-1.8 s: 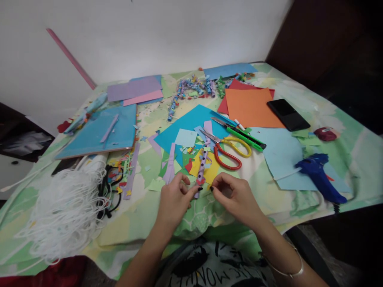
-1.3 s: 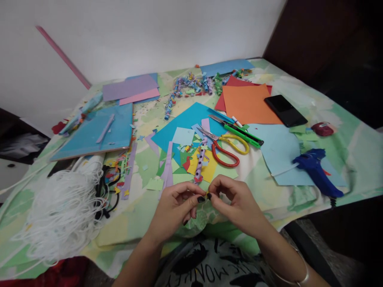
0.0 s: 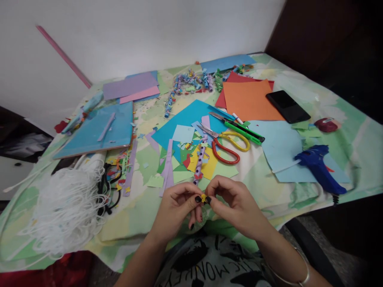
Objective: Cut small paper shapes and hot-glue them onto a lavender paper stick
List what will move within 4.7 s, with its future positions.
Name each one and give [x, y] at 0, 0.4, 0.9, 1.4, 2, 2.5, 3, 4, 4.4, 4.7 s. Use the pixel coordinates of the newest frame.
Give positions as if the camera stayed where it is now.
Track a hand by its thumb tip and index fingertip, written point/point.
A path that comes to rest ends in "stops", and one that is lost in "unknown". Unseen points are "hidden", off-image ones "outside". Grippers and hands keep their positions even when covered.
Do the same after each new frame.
blue hot glue gun: [317, 163] [317, 163] [317, 163] [317, 163] [315, 161] [332, 160] [313, 171] [249, 208] [257, 210] [250, 213]
left hand: [202, 196]/[204, 198] [200, 198]/[202, 199] [198, 197]/[201, 196] [196, 199]/[201, 198] [199, 205]/[208, 198] [200, 205]/[208, 200] [206, 209]/[213, 200] [196, 194]/[199, 204] [145, 188]/[146, 184] [196, 215]/[201, 206]
right hand: [211, 201]/[212, 202] [210, 199]/[209, 199] [209, 197]/[208, 197] [209, 202]/[213, 207] [306, 170]/[338, 164] [323, 171]/[337, 168] unknown

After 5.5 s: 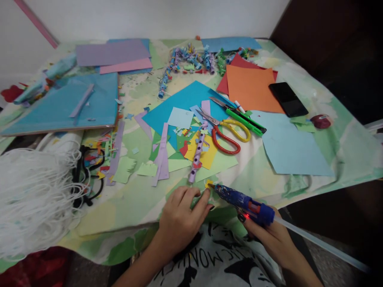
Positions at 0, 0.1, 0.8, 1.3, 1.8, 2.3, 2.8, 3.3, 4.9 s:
blue hot glue gun: [247, 206] [246, 206] [247, 207] [247, 207] [247, 207] [247, 209] [245, 207] [244, 207] [340, 151]
left hand: [206, 203]/[210, 191] [206, 203]/[210, 191] [206, 203]/[210, 191] [205, 202]/[210, 191] [205, 203]/[210, 191] [205, 202]/[210, 191] [204, 202]/[210, 191] [204, 202]/[210, 191] [193, 178]/[186, 166]
right hand: [245, 223]/[244, 204] [244, 222]/[243, 204] [243, 221]/[240, 202] [243, 221]/[239, 203] [244, 221]/[238, 205] [244, 220]/[237, 213] [244, 220]/[236, 209] [241, 217]/[237, 221] [325, 153]/[333, 147]

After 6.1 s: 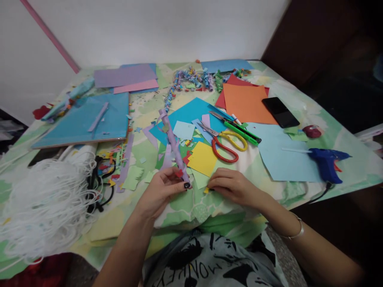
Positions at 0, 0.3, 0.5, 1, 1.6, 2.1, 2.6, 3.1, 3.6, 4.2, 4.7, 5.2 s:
lavender dotted paper stick: [175, 148] [175, 148] [180, 150] [184, 149] [182, 150] [166, 150] [166, 147] [175, 97] [181, 114] [178, 120] [174, 119] [186, 119]
tiny yellow paper star: [206, 191] [206, 184] [199, 187] [190, 187] [190, 188] [191, 185] [197, 185] [192, 142] [190, 148] stops
left hand: [192, 184]/[186, 175] [191, 187]/[185, 177] [191, 188]/[186, 178] [192, 193]/[186, 181] [194, 193]/[186, 185] [195, 192]/[186, 183] [202, 194]/[194, 183] [198, 149]/[188, 142] [194, 152]/[189, 146] [192, 154]/[189, 146] [190, 155]/[186, 146] [197, 159]/[193, 150]
right hand: [214, 187]/[208, 191] [214, 183]/[208, 187] [206, 184]/[201, 187] [198, 185]/[194, 185] [198, 188]/[197, 187] [198, 189]/[197, 183] [202, 193]/[204, 185] [196, 146]/[198, 141] [193, 150]/[194, 147] [198, 148]/[196, 145] [195, 157]/[195, 151] [192, 156]/[198, 153]

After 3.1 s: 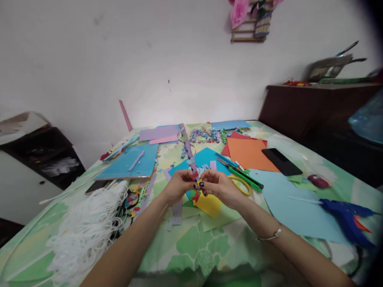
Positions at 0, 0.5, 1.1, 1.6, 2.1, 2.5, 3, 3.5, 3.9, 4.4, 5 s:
lavender dotted paper stick: [189, 153] [192, 164] [191, 171] [188, 171] [195, 172] [194, 174] [197, 173] [196, 173] [198, 175] [199, 174] [176, 164]
tiny yellow paper star: [198, 183] [197, 188] [198, 190] [197, 190] [198, 192] [199, 193] [199, 193] [199, 194] [199, 196] [199, 196] hidden
left hand: [202, 188]/[195, 182] [200, 191]/[196, 186] [199, 193]/[196, 186] [197, 193]/[194, 185] [202, 197]/[199, 190] [201, 198]/[200, 191] [202, 197]/[198, 190] [202, 197]/[197, 191] [202, 199]/[197, 192] [202, 198]/[198, 191] [180, 177]/[175, 174]
right hand: [200, 185]/[202, 181] [198, 189]/[200, 187] [203, 188]/[202, 185] [200, 194]/[201, 190] [198, 193]/[203, 193] [199, 194]/[203, 193] [201, 196]/[202, 192] [199, 197]/[202, 194] [199, 200]/[202, 196] [200, 198]/[203, 195] [218, 178]/[219, 176]

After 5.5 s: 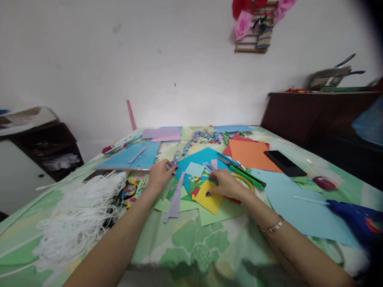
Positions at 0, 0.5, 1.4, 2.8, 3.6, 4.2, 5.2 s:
lavender dotted paper stick: [176, 158] [177, 160] [177, 160] [177, 160] [177, 159] [174, 147] [169, 156]
yellow paper square: [208, 197] [209, 198] [213, 166] hidden [218, 170] [218, 170] [206, 180]
green paper square: [189, 187] [195, 187] [205, 187] [201, 171] [208, 169] [208, 169] [197, 175]
left hand: [177, 167]/[173, 169] [197, 188]/[192, 183] [197, 182]/[195, 172] [189, 171]/[188, 171] [173, 171]/[171, 173] [169, 159]/[169, 159] [163, 165]/[163, 166]
right hand: [208, 192]/[210, 181] [211, 188]/[213, 187] [220, 165]/[218, 163] unknown

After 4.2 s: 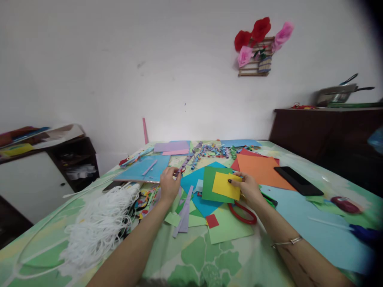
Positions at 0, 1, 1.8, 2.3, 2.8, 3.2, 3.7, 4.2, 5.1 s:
lavender dotted paper stick: [185, 162] [180, 170] [175, 172] stops
yellow paper square: [227, 186] [214, 196] [213, 190] [197, 180] [194, 181] [190, 180] stops
green paper square: [216, 184] [205, 189] [205, 183] [190, 176] [187, 177] [183, 179] stops
orange paper sheet: [262, 170] [262, 170] [253, 164] [262, 148] [237, 142] [217, 173] [217, 175] [214, 176] [212, 192]
small red paper square: [212, 221] [212, 221] [212, 221] [212, 221] [212, 221] [211, 219] [210, 214] [206, 209] [165, 195]
left hand: [179, 172]/[180, 172] [173, 178]/[173, 180] [203, 195]/[210, 190] [188, 185]/[192, 181] [190, 188]/[194, 179] [215, 228]/[213, 214] [212, 222]/[213, 214] [206, 215]/[210, 206] [211, 224]/[218, 212]
right hand: [228, 181]/[233, 175] [242, 176]/[240, 173] [261, 182]/[252, 172] [277, 149]/[276, 150] [254, 154]/[250, 151] [225, 186]/[218, 181] [226, 186]/[221, 189] [225, 187]/[220, 189] [253, 205]/[244, 198]

